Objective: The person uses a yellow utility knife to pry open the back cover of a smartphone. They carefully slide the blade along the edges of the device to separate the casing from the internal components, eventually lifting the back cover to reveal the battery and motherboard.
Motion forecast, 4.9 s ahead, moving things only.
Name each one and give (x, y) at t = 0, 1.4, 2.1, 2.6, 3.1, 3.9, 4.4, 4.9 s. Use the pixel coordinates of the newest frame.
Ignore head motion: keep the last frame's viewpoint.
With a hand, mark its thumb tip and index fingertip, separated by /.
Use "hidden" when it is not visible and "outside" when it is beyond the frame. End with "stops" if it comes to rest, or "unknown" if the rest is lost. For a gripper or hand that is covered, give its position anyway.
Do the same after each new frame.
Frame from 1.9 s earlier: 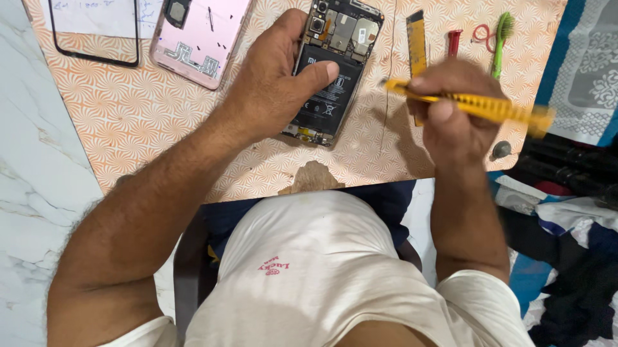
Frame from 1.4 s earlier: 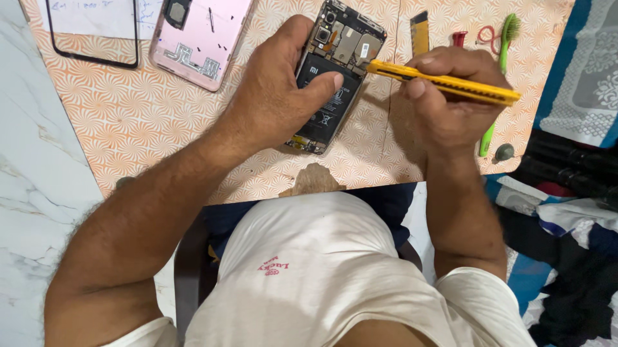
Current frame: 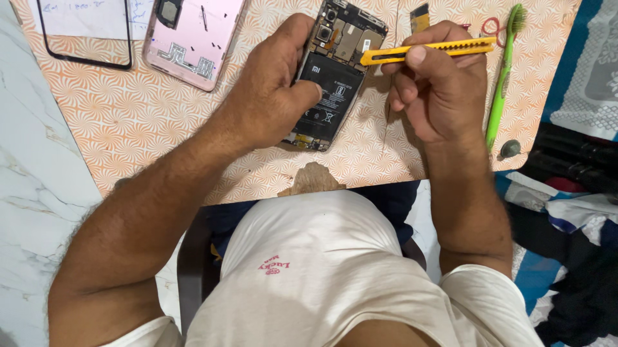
yellow utility knife: (426, 52) (453, 63) (444, 64) (438, 52) (440, 59) (435, 54) (435, 53) (443, 63)
left hand: (311, 91)/(324, 56) (311, 90)/(327, 49) (311, 90)/(326, 48) (312, 89)/(327, 45) stops
right hand: (421, 52)/(419, 50) (437, 61)/(442, 57) (426, 63)/(431, 59) (428, 51)/(426, 53) (427, 55)/(428, 54) (425, 52)/(427, 49) (427, 49)/(425, 52) (424, 64)/(430, 59)

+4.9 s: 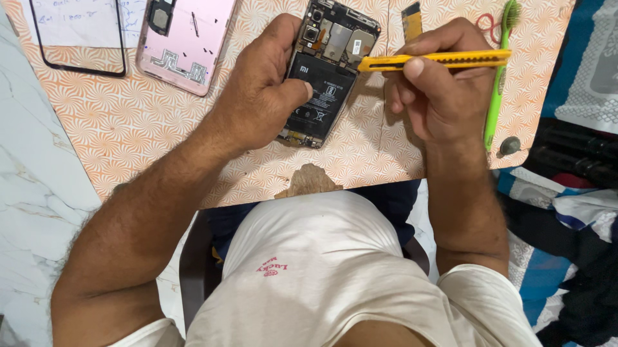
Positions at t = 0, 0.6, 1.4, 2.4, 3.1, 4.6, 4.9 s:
opened smartphone with exposed battery: (327, 72) (327, 74) (331, 84) (329, 86) stops
yellow utility knife: (434, 61) (425, 96) (403, 81) (404, 58) (404, 57) (401, 68) (403, 64)
left hand: (303, 90)/(319, 46) (303, 90)/(318, 48) (310, 99)/(325, 59) (310, 99)/(325, 61) (315, 100)/(326, 61) stops
right hand: (415, 62)/(421, 57) (399, 98)/(407, 89) (378, 79)/(389, 63) (391, 56)/(394, 57) (395, 53)/(397, 56) (385, 67)/(387, 67) (391, 60)/(394, 63)

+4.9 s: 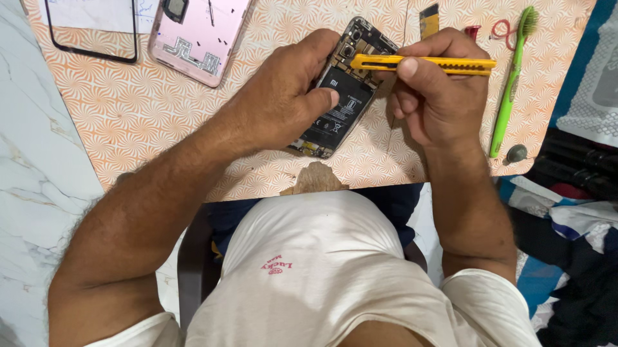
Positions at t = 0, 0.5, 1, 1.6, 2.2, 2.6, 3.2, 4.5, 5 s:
yellow utility knife: (423, 65) (424, 62) (423, 61) (431, 67) (423, 77) (421, 77) (422, 80) (464, 84) (458, 92)
left hand: (332, 94)/(344, 61) (329, 95)/(343, 63) (332, 97)/(347, 63) (330, 93)/(347, 61) (330, 94)/(352, 55) (332, 93)/(352, 57) (334, 66)/(348, 65) (326, 65)/(348, 61) (325, 59)/(347, 54)
right hand: (411, 60)/(414, 63) (413, 58)/(418, 59) (415, 57)/(419, 60) (417, 64)/(417, 61) (405, 75)/(409, 68) (406, 73)/(407, 66) (404, 76)/(409, 67) (443, 76)/(454, 66) (433, 88)/(444, 77)

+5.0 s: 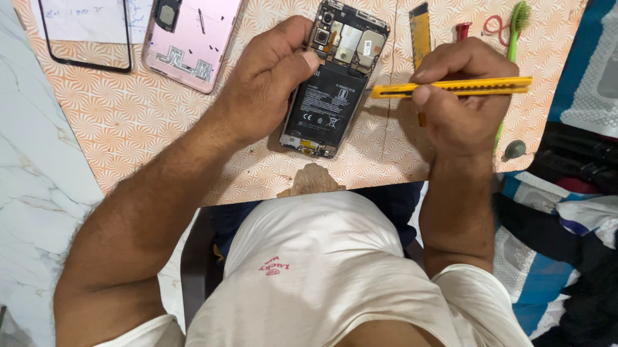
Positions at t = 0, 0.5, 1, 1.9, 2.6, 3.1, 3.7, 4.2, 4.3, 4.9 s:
opened smartphone with exposed battery: (335, 79) (337, 81) (339, 82) (340, 80) (342, 83) (341, 90) (343, 90) (342, 91) (341, 92) (351, 103)
yellow utility knife: (450, 89) (443, 76) (465, 82) (453, 90) (471, 98) (460, 101) (471, 97) (478, 78) (499, 52) (434, 51)
left hand: (313, 60)/(335, 54) (314, 61)/(336, 59) (316, 64)/(338, 60) (317, 62)/(341, 58) (320, 68)/(342, 63) (320, 69)/(346, 64) (320, 68)/(347, 65) (324, 84)/(346, 72) (324, 91)/(346, 72) (335, 81)/(339, 96)
right hand: (424, 85)/(435, 73) (420, 74)/(430, 64) (440, 81)/(448, 66) (424, 92)/(435, 76) (432, 109)/(442, 90) (424, 111)/(435, 91) (435, 106)/(448, 86) (463, 81)/(470, 58) (479, 71)/(482, 38) (391, 77)/(420, 48)

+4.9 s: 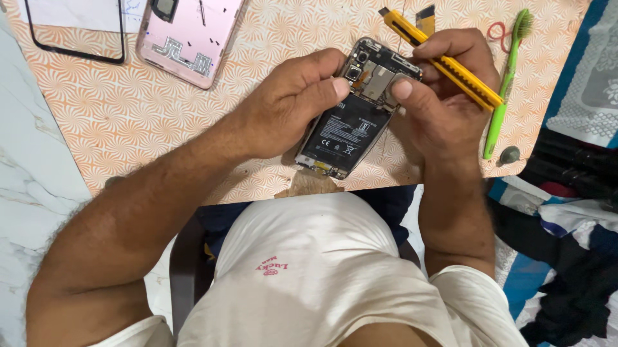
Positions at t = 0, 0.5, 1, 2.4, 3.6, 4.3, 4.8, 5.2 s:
opened smartphone with exposed battery: (358, 109) (358, 111) (363, 116) (369, 115) (379, 142) (376, 140) (369, 134) (364, 131)
yellow utility knife: (443, 61) (440, 57) (440, 57) (441, 52) (401, 53) (399, 53) (405, 51) (411, 51)
left hand: (345, 87)/(347, 101) (343, 94)/(354, 100) (347, 100)/(360, 101) (350, 100)/(360, 111) (363, 134)/(374, 125) (362, 135)/(369, 126) (355, 106)/(358, 126) (347, 90)/(350, 121)
right hand: (399, 84)/(429, 57) (403, 80)/(429, 54) (407, 80)/(429, 54) (411, 78)/(431, 54) (401, 88)/(406, 55) (399, 89)/(405, 59) (398, 88)/(409, 55) (397, 84)/(412, 56)

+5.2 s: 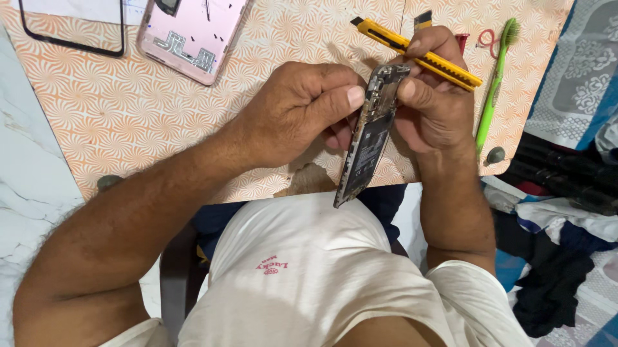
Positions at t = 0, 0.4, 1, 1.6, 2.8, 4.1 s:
opened smartphone with exposed battery: (371, 133) (375, 126) (380, 114) (380, 112) (361, 70) (368, 82)
yellow utility knife: (419, 54) (434, 53) (456, 58) (458, 58) (422, 143) (448, 113)
left hand: (360, 92)/(359, 123) (355, 96)/(365, 109) (345, 94)/(364, 102) (344, 98)/(363, 99) (336, 129)/(369, 27) (340, 137)/(380, 38)
right hand: (404, 87)/(419, 58) (412, 82)/(431, 55) (416, 76)/(444, 56) (416, 75)/(446, 55) (373, 162)/(397, 149) (396, 135)/(418, 116)

